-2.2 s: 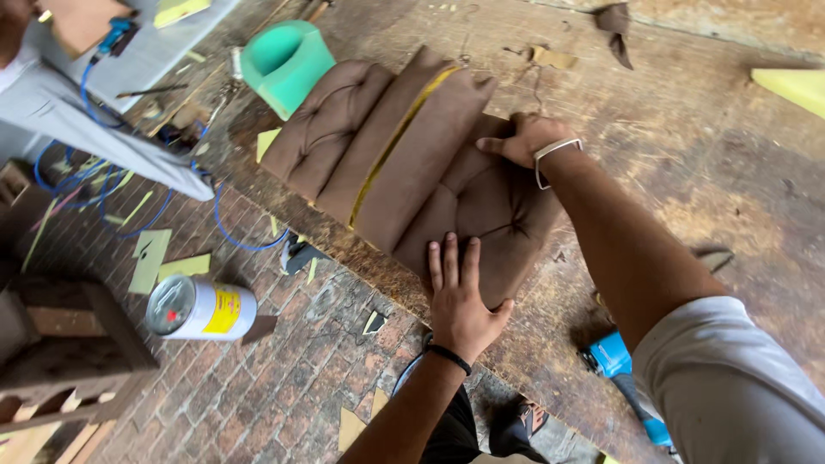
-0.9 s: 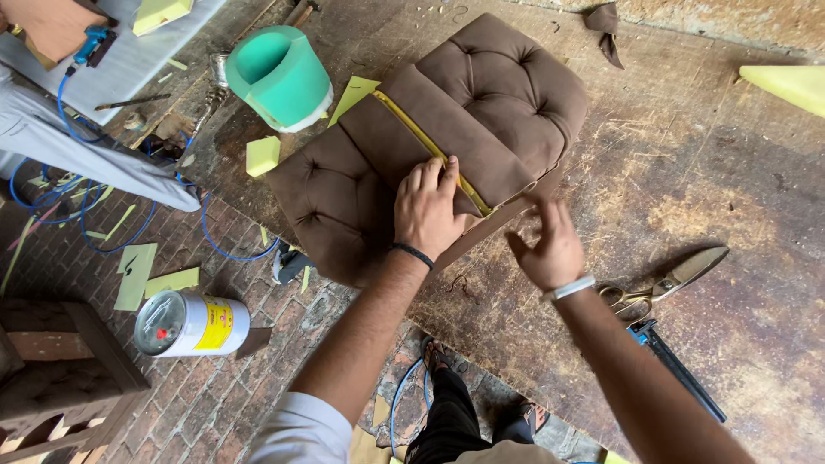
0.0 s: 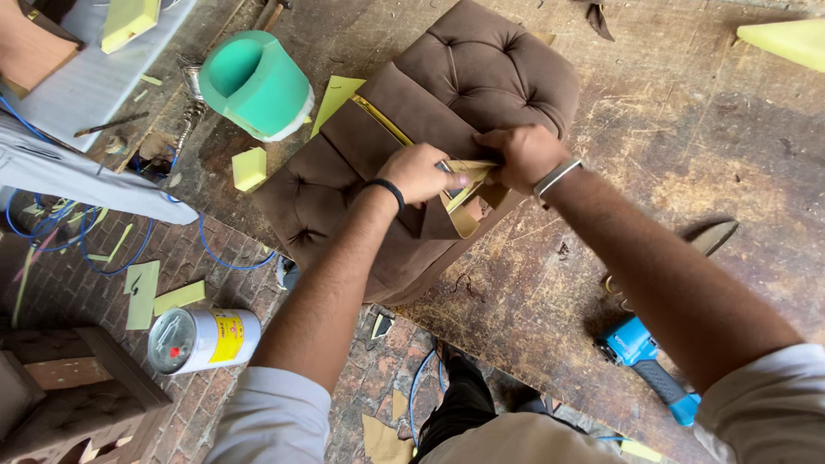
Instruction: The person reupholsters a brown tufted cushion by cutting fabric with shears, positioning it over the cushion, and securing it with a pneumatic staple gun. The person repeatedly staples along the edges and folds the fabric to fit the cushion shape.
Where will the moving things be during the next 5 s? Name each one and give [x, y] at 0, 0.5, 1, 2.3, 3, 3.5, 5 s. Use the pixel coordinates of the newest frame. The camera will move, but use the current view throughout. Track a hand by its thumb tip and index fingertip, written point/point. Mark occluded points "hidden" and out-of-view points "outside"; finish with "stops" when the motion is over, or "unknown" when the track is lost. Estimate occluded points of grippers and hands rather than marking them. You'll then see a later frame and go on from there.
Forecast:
brown tufted cushion with gold strip: [419, 155] [417, 147] [418, 148] [403, 158] [400, 148] [399, 146] [410, 149]
blue pneumatic staple gun: [651, 367] [651, 367] [651, 367] [536, 209] [506, 185] [506, 194] [541, 272]
left hand: [468, 181]/[448, 179] [461, 187]/[445, 175] [467, 191]/[437, 178] [485, 169]/[451, 175] [480, 161]/[455, 181] [480, 145]/[454, 173] [481, 153]/[453, 166]
right hand: [490, 180]/[477, 138] [488, 175]/[487, 162] [534, 231]/[541, 227] [511, 222]/[537, 225] [488, 198]/[510, 211] [491, 209]/[510, 223] [520, 282]/[539, 289]

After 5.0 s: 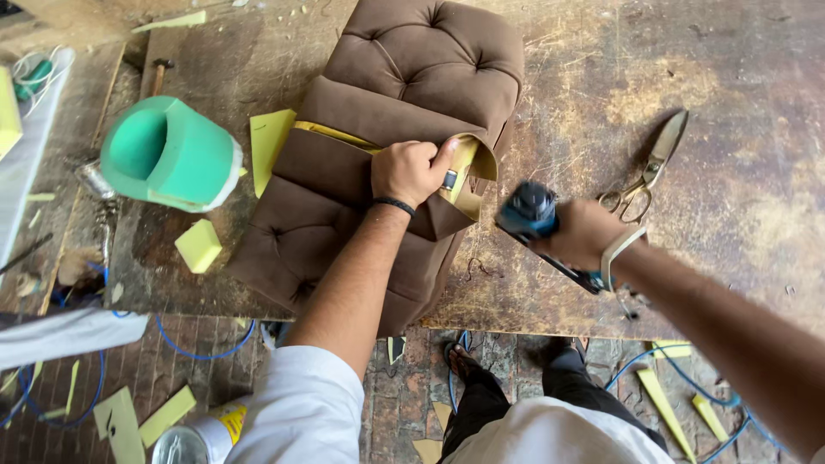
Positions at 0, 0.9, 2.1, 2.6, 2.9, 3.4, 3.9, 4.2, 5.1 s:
brown tufted cushion with gold strip: [384, 165] [419, 158] [410, 150] [410, 147] [412, 148] [414, 144] [415, 143] [417, 146] [408, 160]
blue pneumatic staple gun: [552, 232] [589, 271] [572, 261] [555, 234] [565, 181] [555, 180] [553, 183] [546, 224] [547, 248]
left hand: [455, 143]/[430, 166] [487, 155]/[457, 152] [490, 165]/[475, 96] [491, 163]/[474, 93] [489, 167]/[474, 93] [489, 167]/[472, 91] [492, 173]/[475, 89] [502, 154]/[475, 91] [461, 233]/[417, 149]
right hand: [535, 249]/[552, 249] [519, 136]/[506, 155] [523, 275]/[536, 245] [542, 262]/[549, 234] [535, 193]/[533, 182] [532, 185]/[528, 176] [530, 188]/[529, 188] [525, 240]/[533, 212] [450, 239]/[446, 253]

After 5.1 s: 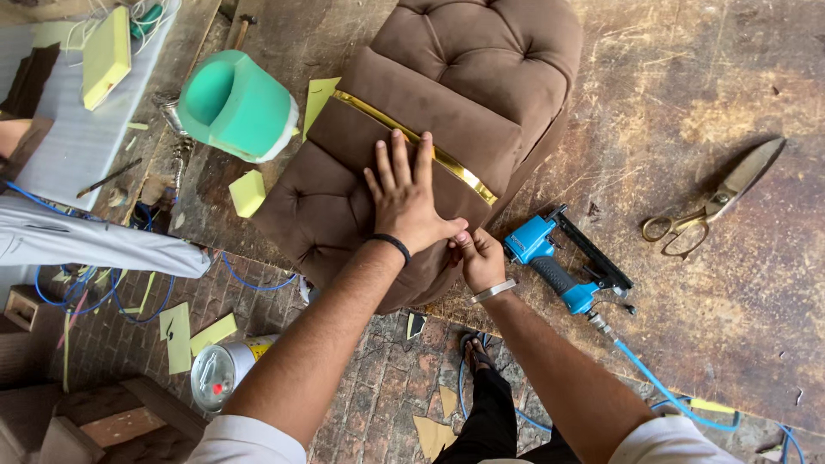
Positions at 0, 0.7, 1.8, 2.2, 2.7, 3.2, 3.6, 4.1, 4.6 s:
blue pneumatic staple gun: [561, 262] [558, 255] [493, 274] [496, 274] [560, 277] [571, 263] [571, 263] [549, 247] [544, 210]
left hand: [457, 230]/[420, 138] [454, 233]/[430, 143] [450, 227]/[423, 139] [450, 225]/[423, 137] [462, 138]/[439, 87] [494, 163]/[482, 93] [483, 176]/[470, 99] [481, 177]/[471, 103] unknown
right hand: [458, 234]/[453, 247] [544, 293]/[561, 252] [483, 279]/[483, 268] [482, 279]/[484, 265] [505, 276]/[521, 242] [483, 184]/[479, 190] [488, 225]/[495, 228] [541, 274]/[555, 240] [513, 220]/[516, 212]

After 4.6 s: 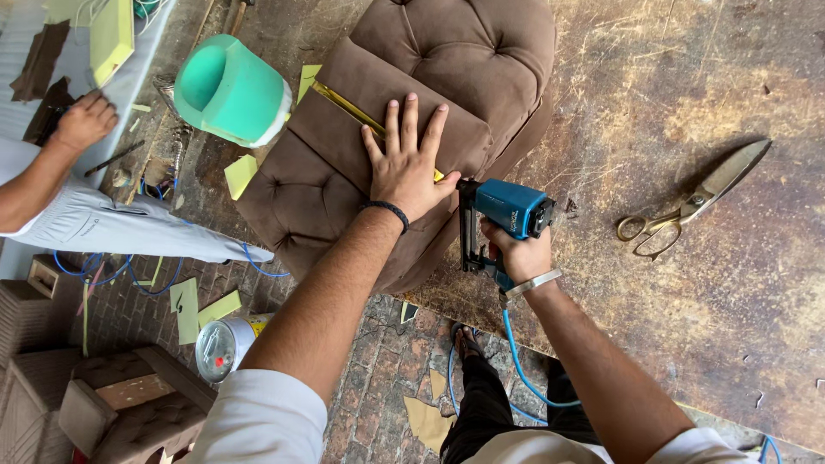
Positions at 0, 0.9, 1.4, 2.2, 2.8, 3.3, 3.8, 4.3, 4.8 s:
blue pneumatic staple gun: [500, 226] [490, 245] [486, 248] [519, 213] [578, 236] [576, 241] [513, 252] [473, 272] [527, 256]
right hand: [485, 227]/[489, 219] [473, 244]/[478, 238] [475, 255]/[481, 235] [499, 213]/[504, 204] [557, 253]/[560, 213] [558, 274]/[560, 231] [504, 248]/[506, 248] [476, 261]/[468, 266] [510, 261]/[528, 251]

